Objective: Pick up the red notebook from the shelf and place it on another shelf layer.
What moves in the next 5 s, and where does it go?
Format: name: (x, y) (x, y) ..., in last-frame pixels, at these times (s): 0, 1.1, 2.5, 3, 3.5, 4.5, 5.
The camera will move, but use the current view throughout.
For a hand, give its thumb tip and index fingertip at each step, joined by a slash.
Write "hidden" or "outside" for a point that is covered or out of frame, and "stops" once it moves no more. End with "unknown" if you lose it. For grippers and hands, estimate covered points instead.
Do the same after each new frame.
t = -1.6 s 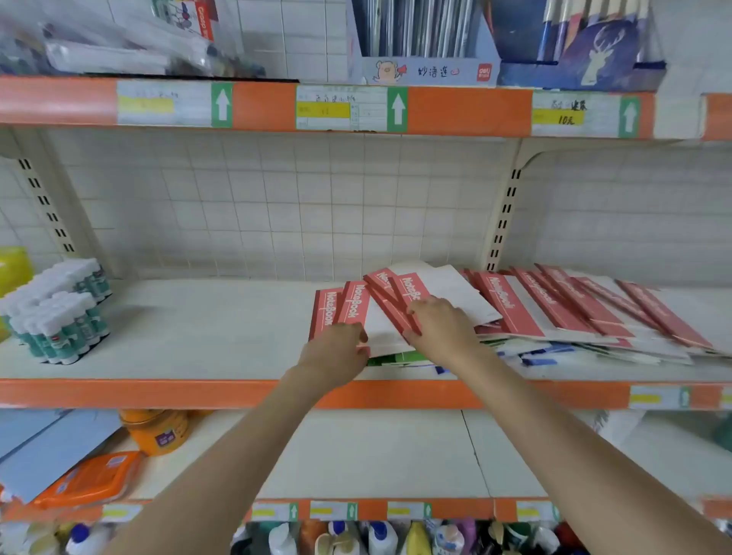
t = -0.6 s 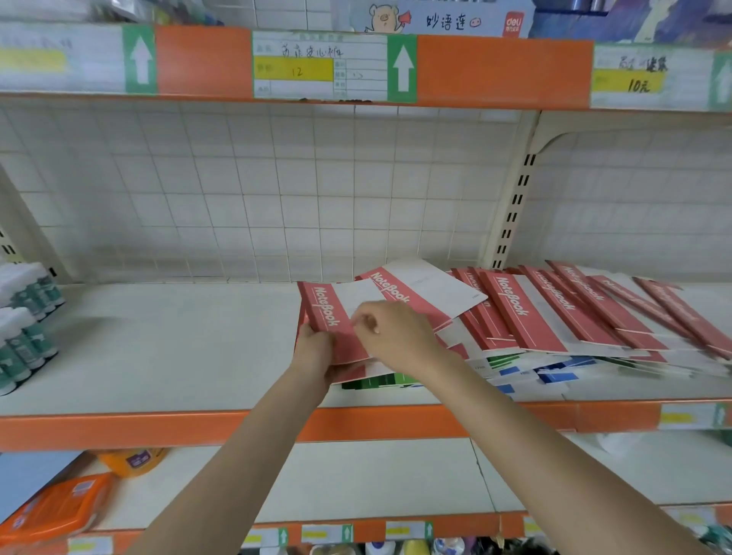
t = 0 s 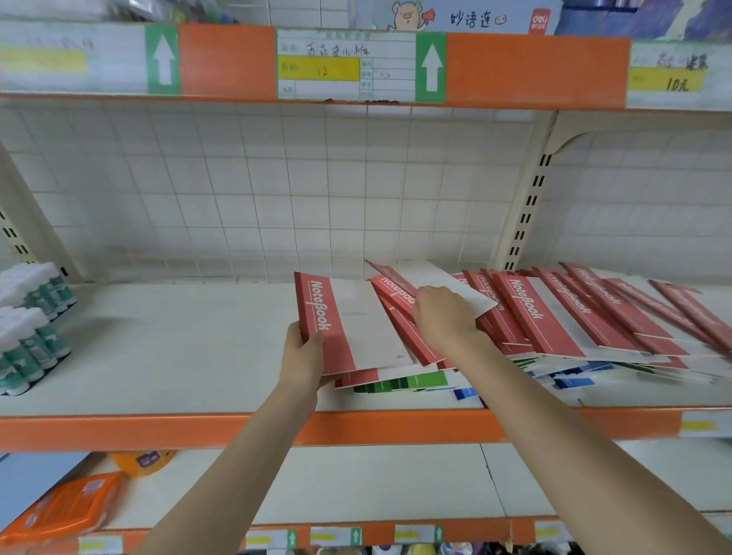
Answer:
stack of red notebooks: (349, 324) (337, 334) (300, 336) (272, 336) (300, 338) (332, 273) (332, 289)
left hand: (318, 328)/(315, 317) (326, 336)/(314, 327) (283, 342)/(276, 330) (245, 346)/(240, 332) (274, 344)/(272, 333) (309, 279)/(302, 258) (324, 272)/(310, 264)
right hand: (427, 301)/(422, 306) (385, 304)/(384, 307) (365, 336)/(358, 333) (332, 367)/(368, 323) (345, 320)/(322, 290) (351, 266)/(356, 250) (350, 261)/(352, 249)

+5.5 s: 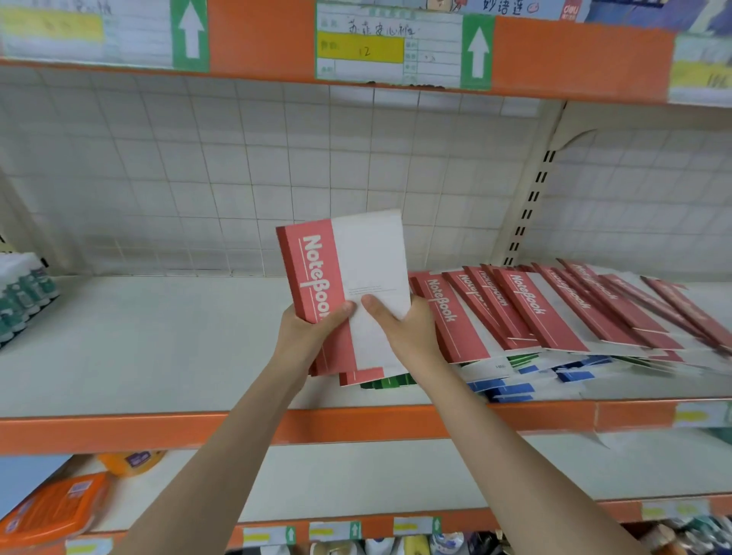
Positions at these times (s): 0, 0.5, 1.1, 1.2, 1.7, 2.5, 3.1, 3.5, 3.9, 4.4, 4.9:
stack of red notebooks: (347, 292) (367, 327) (537, 410) (599, 441) outside hidden hidden hidden hidden outside outside
left hand: (352, 304)/(336, 294) (333, 305)/(332, 307) (491, 377)/(478, 342) (551, 402)/(537, 362) outside unknown
right hand: (361, 294)/(364, 292) (402, 311)/(396, 312) (593, 406)/(584, 418) (671, 445)/(649, 446) outside unknown

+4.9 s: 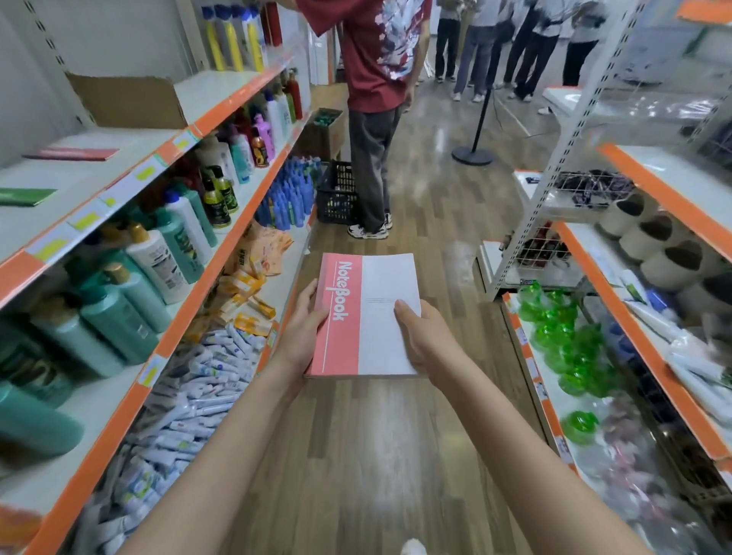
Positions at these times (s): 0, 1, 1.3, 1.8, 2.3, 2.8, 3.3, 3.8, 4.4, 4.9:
stack of red notebooks: (366, 314) (383, 202) (361, 178) (305, 151) (244, 132) (220, 119) (175, 107) (96, 108) (88, 121) (92, 126)
left hand: (330, 300)/(325, 275) (362, 192)/(355, 182) (340, 170)/(333, 160) (284, 146)/(272, 141) (218, 144)/(200, 142) (191, 139)/(170, 139) (143, 130)/(124, 129) (66, 133)/(60, 127) (56, 148)/(63, 156) (60, 150)/(61, 160)
right hand: (399, 299)/(391, 304) (404, 189)/(397, 195) (378, 166)/(373, 174) (317, 143)/(313, 148) (245, 134)/(241, 139) (211, 124)/(206, 136) (168, 111)/(179, 131) (103, 112)/(103, 117) (99, 125)/(108, 124) (91, 128)/(105, 137)

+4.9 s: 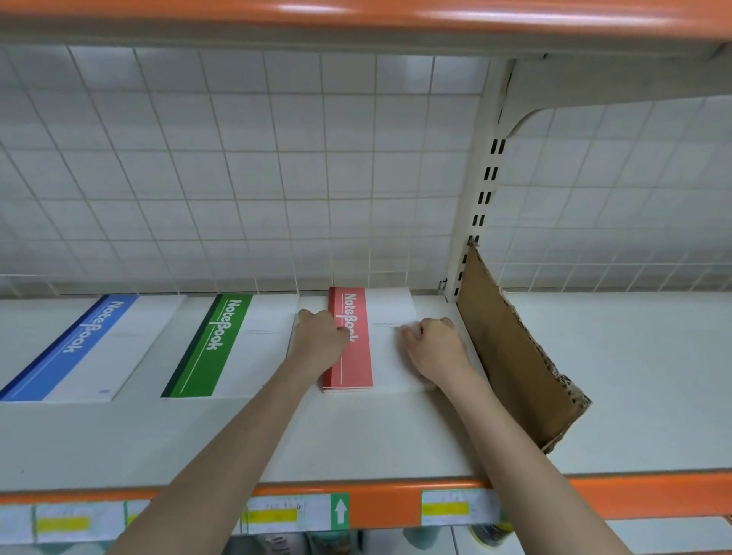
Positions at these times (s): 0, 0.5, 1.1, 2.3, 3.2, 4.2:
stack of red notebooks: (376, 339) (375, 337) (372, 337) (370, 402) hidden hidden
left hand: (339, 324)/(332, 332) (358, 398)/(344, 356) (357, 397)/(346, 353) outside unknown
right hand: (407, 321)/(418, 338) (377, 394)/(409, 329) (375, 391)/(412, 325) outside/(57, 529) unknown

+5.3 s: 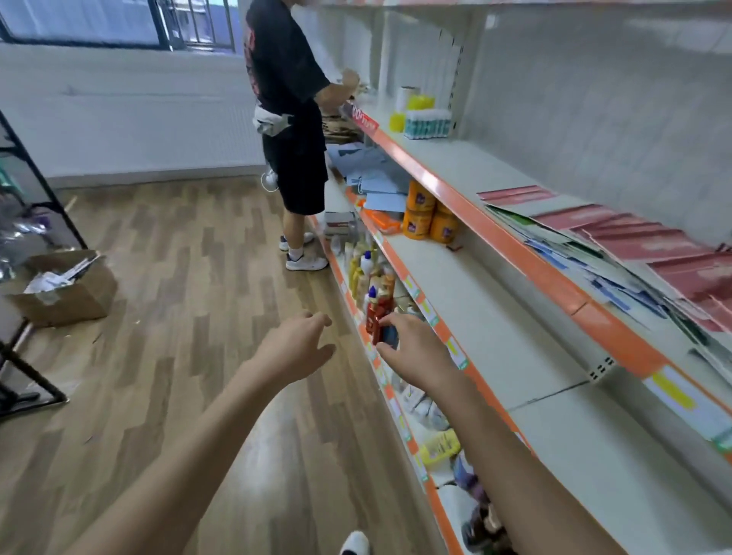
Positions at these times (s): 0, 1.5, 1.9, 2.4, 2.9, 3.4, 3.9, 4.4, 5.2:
stack of red notebooks: hidden (648, 235) (646, 232) (623, 217) (627, 228) (615, 212) (600, 216) (602, 224) (612, 231)
left hand: (336, 341)/(331, 316) (599, 220)/(606, 227) (606, 219)/(617, 230) (633, 196)/(633, 212) (611, 206)/(622, 203) (605, 200)/(612, 201) (590, 197)/(598, 195) (593, 207)/(598, 206) (606, 212)/(612, 213)
right hand: (379, 340)/(381, 320) (613, 224)/(627, 238) (617, 231)/(628, 226) (618, 191)/(628, 194) (693, 253)/(707, 246) (619, 192)/(630, 181) (666, 224)/(682, 218) (669, 235)/(683, 231) (644, 202)/(645, 193)

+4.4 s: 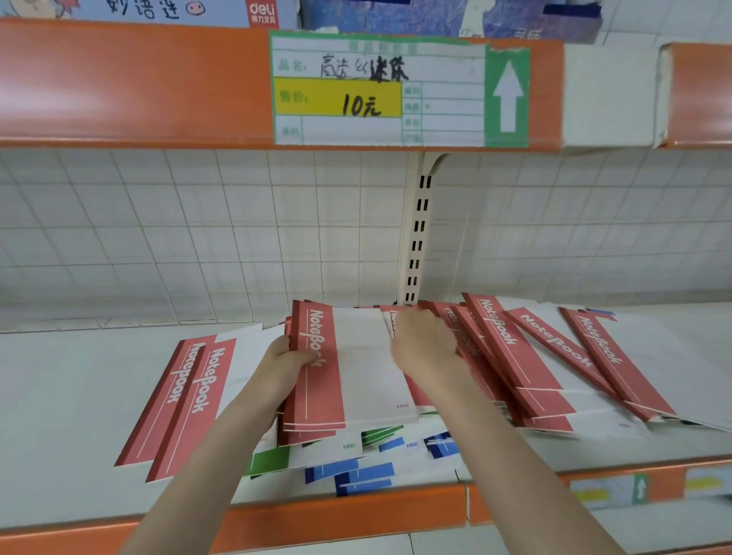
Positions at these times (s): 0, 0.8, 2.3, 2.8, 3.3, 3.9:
stack of red notebooks: (347, 365) (362, 365) (372, 364) (365, 365) (350, 336) (356, 303)
left hand: (317, 353)/(315, 343) (335, 349)/(336, 341) (333, 340)/(332, 335) (324, 346)/(336, 353) (318, 321)/(317, 308) (341, 283)/(334, 277)
right hand: (412, 336)/(405, 318) (371, 323)/(364, 315) (434, 339)/(426, 322) (338, 317)/(329, 307) (374, 291)/(390, 298) (361, 283)/(363, 275)

